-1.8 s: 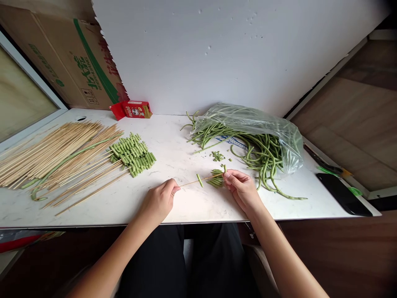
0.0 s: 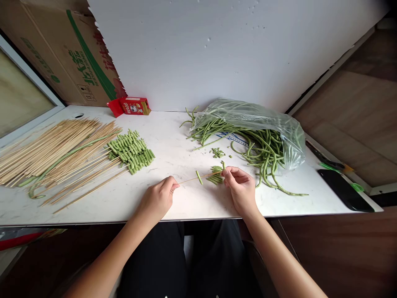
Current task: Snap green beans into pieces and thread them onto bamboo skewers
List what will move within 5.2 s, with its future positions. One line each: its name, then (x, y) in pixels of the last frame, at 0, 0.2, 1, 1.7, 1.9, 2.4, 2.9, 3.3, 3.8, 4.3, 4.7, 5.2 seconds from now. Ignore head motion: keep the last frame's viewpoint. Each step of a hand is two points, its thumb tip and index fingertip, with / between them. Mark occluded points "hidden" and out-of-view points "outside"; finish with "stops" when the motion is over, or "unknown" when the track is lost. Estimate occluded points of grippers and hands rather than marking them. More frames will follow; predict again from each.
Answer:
green bean piece: (224, 166) (214, 174) (203, 173) stops
green bean piece: hidden hidden hidden hidden hidden (220, 171) (226, 163) stops
right hand: (224, 170)/(223, 173) (216, 174)/(216, 177) (219, 178)/(217, 179) (214, 181)/(212, 182) (212, 184)/(211, 185) (220, 173)/(220, 172) (227, 167)/(222, 168) stops

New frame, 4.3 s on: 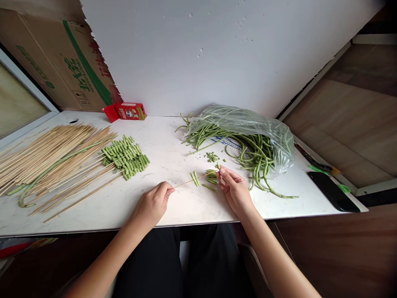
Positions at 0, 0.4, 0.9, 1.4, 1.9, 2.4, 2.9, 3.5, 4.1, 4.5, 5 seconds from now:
green bean piece: (219, 168) (217, 169) (217, 169) (218, 170) (216, 171) (217, 171) (206, 180) (198, 176) (197, 174) (199, 177) (198, 178)
green bean piece: (208, 187) (208, 187) (208, 187) (208, 187) (208, 187) (208, 187) (208, 187) (208, 187) (219, 168) stops
right hand: (222, 170)/(218, 169) (220, 170)/(216, 171) (220, 170)/(216, 171) (219, 172)/(217, 173) (217, 174)/(215, 175) (218, 173)/(217, 175) (207, 182)/(208, 185) (212, 177)/(209, 181) (219, 174)/(217, 171) (222, 171)/(217, 171) (221, 171)/(216, 172)

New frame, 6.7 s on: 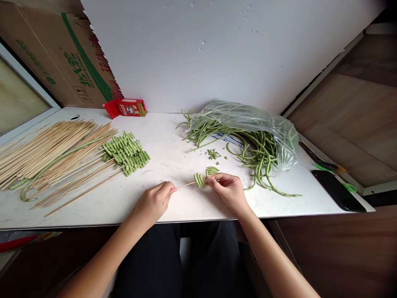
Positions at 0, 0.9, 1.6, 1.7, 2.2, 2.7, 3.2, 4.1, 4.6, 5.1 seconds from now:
right hand: (209, 177)/(208, 181) (213, 180)/(214, 180) (217, 173)/(213, 173) (219, 170)/(217, 168) (223, 168)/(219, 165) (221, 169)/(218, 167) (220, 169)/(217, 168) (219, 170)/(215, 173) (218, 172)/(216, 177) (217, 172)/(216, 178)

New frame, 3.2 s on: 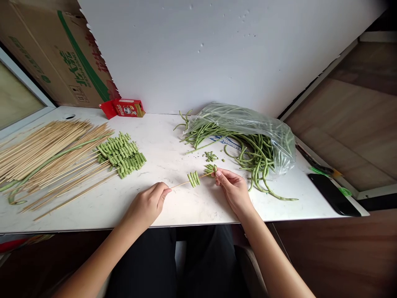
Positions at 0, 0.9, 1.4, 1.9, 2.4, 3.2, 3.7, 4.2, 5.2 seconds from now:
green bean piece: (215, 171) (214, 172) (213, 173) (213, 175) (201, 180) (204, 178) (204, 178) (204, 177) (194, 175)
right hand: (216, 173)/(213, 171) (215, 174)/(212, 176) (214, 175)/(212, 180) (213, 176)/(212, 182) (202, 182)/(202, 188) (206, 180)/(206, 186) (203, 179)/(206, 183) (204, 180)/(205, 185) (213, 177)/(208, 175)

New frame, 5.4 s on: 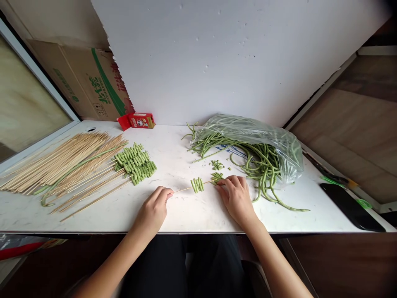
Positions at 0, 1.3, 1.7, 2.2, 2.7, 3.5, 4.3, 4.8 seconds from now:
bamboo skewer: (190, 187) (193, 192) (193, 192) (193, 193) (193, 193) (193, 195) (196, 198) (195, 199)
green bean piece: (202, 184) (204, 188) (205, 189) (205, 189) (204, 190) (205, 192) hidden hidden
green bean piece: (218, 183) (221, 183) (222, 184) (221, 184) (218, 186) (220, 186) (211, 193) (211, 193)
left hand: (164, 196)/(174, 195) (165, 200)/(176, 199) (166, 200)/(176, 199) (165, 200)/(175, 201) (164, 200)/(174, 202) (164, 202)/(175, 203) stops
right hand: (218, 185)/(217, 183) (224, 185)/(218, 186) (223, 185)/(218, 186) (221, 186)/(218, 190) (220, 188)/(218, 190) (220, 188)/(219, 190) (213, 194)/(213, 194) (210, 194)/(210, 199)

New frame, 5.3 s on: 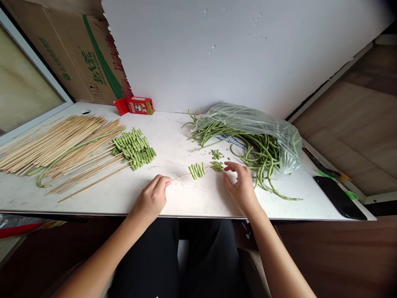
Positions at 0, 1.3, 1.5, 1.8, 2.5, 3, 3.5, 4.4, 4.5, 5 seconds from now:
bamboo skewer: (189, 175) (195, 171) (195, 172) (196, 172) (197, 174) (197, 175) (198, 176) (194, 168) stops
green bean piece: (203, 168) (209, 168) (209, 168) (210, 168) (211, 170) (212, 172) (212, 173) hidden hidden hidden
green bean piece: hidden (225, 167) (225, 167) (225, 167) (225, 166) (225, 168) (224, 169) (209, 163) stops
green bean piece: hidden (205, 182) (205, 182) (205, 182) (205, 182) (205, 182) (205, 182) (205, 182) (203, 181) (221, 169)
left hand: (161, 185)/(172, 184) (172, 179)/(177, 180) (173, 179)/(177, 180) (174, 178)/(178, 180) (172, 181)/(178, 181) (172, 181)/(178, 183) (169, 183)/(177, 184) (167, 179)/(176, 180) stops
right hand: (225, 173)/(224, 164) (226, 170)/(224, 168) (225, 170)/(224, 168) (224, 170)/(224, 168) (228, 169)/(225, 168) (227, 170)/(224, 172) (224, 172)/(223, 173) (212, 177)/(213, 174) (205, 184)/(207, 181) (223, 172)/(220, 169)

